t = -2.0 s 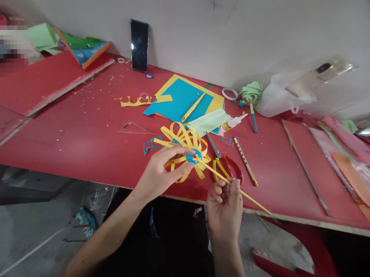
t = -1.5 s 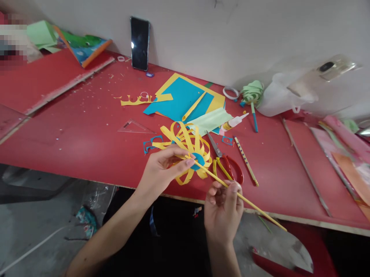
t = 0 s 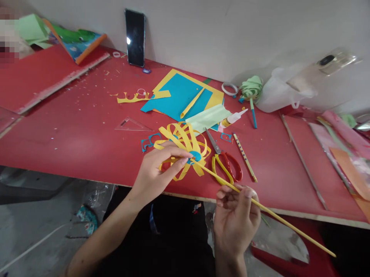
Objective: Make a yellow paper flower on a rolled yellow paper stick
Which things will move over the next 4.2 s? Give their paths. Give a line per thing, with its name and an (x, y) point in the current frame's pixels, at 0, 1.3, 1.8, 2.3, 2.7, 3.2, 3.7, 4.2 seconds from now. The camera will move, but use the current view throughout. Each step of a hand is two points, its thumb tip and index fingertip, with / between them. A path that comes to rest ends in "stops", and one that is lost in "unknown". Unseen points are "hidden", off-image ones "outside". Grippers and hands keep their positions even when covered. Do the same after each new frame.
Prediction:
yellow paper strip flower with blue discs: (183, 149) (180, 148) (180, 148) (184, 154) (183, 161) (181, 163) stops
long rolled yellow paper stick: (257, 205) (258, 217) (234, 222) (256, 219) (241, 213) (240, 223) (229, 227) (231, 226)
left hand: (186, 159)/(192, 158) (186, 164)/(190, 162) (187, 166)/(190, 163) (193, 182)/(202, 181) (155, 180)/(164, 177) (170, 163)/(172, 164) (172, 164)/(175, 162) (175, 164)/(179, 160)
right hand: (247, 187)/(236, 187) (250, 200)/(240, 198) (238, 225)/(235, 213) (228, 188)/(222, 187) (226, 192)/(221, 191) (220, 201)/(217, 198) (214, 209)/(213, 204) (216, 206)/(214, 202)

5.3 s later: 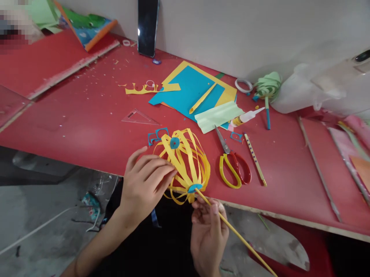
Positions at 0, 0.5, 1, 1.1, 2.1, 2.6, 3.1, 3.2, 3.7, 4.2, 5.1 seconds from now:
long rolled yellow paper stick: (231, 229) (230, 228) (226, 223) (227, 225) (216, 214) (217, 216) (221, 227) (221, 229) (220, 230) (220, 225) (221, 225)
left hand: (170, 170)/(173, 172) (178, 173)/(184, 170) (183, 169)/(193, 157) (184, 163)/(193, 155) (182, 165)/(185, 166) (181, 168)/(187, 169) (179, 165)/(182, 163) (179, 165)/(182, 164) (178, 166)/(183, 168) (177, 169)/(183, 169) (178, 167)/(184, 160)
right hand: (213, 204)/(208, 201) (217, 205)/(213, 201) (215, 204)/(210, 199) (216, 205)/(211, 201) (211, 198)/(205, 194) (211, 201)/(206, 196) (208, 206)/(205, 202) (207, 206)/(205, 201) (205, 207)/(204, 201) (206, 203)/(204, 198) (209, 204)/(206, 198)

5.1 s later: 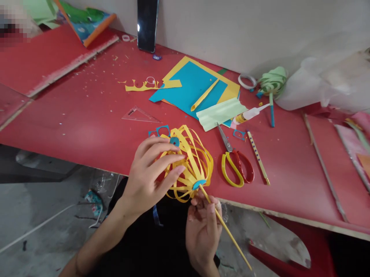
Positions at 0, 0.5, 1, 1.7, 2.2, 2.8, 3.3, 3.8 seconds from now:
yellow paper strip flower with blue discs: (186, 162) (186, 163) (186, 162) (186, 161) (182, 160) (184, 160) (188, 144) (186, 136)
long rolled yellow paper stick: (223, 224) (220, 217) (219, 214) (221, 216) (230, 224) (237, 219) (304, 138) (305, 83)
left hand: (179, 166)/(185, 159) (183, 170)/(189, 163) (183, 171)/(189, 163) (182, 171)/(192, 161) (162, 138)/(167, 130) (172, 143)/(176, 125) (173, 120)/(190, 114) (173, 116)/(200, 108)
right hand: (210, 203)/(208, 197) (213, 202)/(208, 197) (213, 202)/(210, 197) (213, 201)/(208, 196) (210, 200)/(210, 194) (209, 194)/(209, 186) (211, 137)/(209, 141) (207, 120)/(207, 131)

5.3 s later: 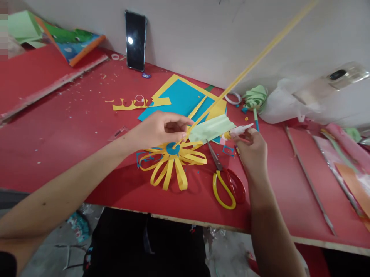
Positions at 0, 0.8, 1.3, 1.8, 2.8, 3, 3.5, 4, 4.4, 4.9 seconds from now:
yellow paper strip flower with blue discs: (173, 156) (170, 163) (166, 163) (166, 167) stops
long rolled yellow paper stick: (238, 79) (189, 83) (172, 92) (177, 96) (173, 105) (174, 106) stops
small glue bottle with yellow label: (238, 132) (221, 141) (195, 149) (188, 151) (192, 142) (192, 142) (191, 142) (190, 143) (190, 145) (192, 146)
left hand: (186, 135)/(192, 127) (173, 144)/(172, 142) (166, 145)/(167, 144) (172, 145)/(172, 144) (168, 141)/(169, 138) stops
right hand: (232, 133)/(238, 128) (217, 143)/(218, 137) (191, 150)/(194, 147) (178, 155)/(183, 147) (186, 143)/(192, 145) (185, 143)/(192, 145) (185, 145)/(192, 145) (182, 146)/(190, 145) (183, 148)/(189, 145) (182, 149)/(191, 147)

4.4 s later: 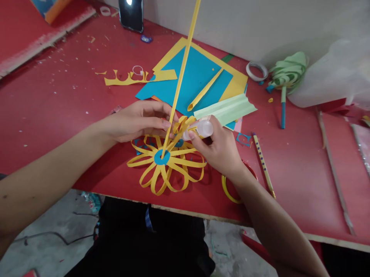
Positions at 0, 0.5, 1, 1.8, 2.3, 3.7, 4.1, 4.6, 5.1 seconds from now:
long rolled yellow paper stick: (181, 78) (182, 78) (181, 78) (183, 79) (183, 81) (183, 82) (184, 81) (184, 79) (188, 68)
small glue bottle with yellow label: (197, 130) (200, 132) (198, 133) (196, 134) (198, 131) (199, 132) (199, 132) (195, 136) (213, 121)
right hand: (189, 134)/(197, 131) (189, 135)/(199, 133) (190, 137)/(197, 133) (184, 139)/(193, 132) (185, 136)/(195, 132) (188, 135)/(197, 131) (188, 136)/(197, 133) (183, 141)/(191, 133) unknown

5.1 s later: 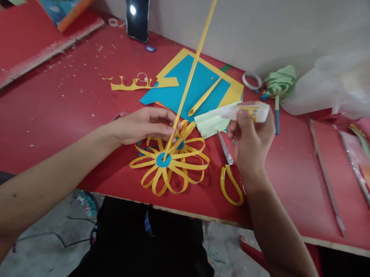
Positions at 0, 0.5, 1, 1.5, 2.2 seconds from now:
yellow paper strip flower with blue discs: (169, 158) (171, 157) (175, 155) (177, 155) (184, 145)
long rolled yellow paper stick: (190, 78) (190, 60) (195, 59) (273, 59) (267, 84)
small glue bottle with yellow label: (211, 126) (228, 113) (219, 121) stops
left hand: (177, 132)/(177, 130) (177, 129)/(176, 126) (183, 127)/(180, 124) (195, 134)/(196, 132) (171, 139)/(190, 136)

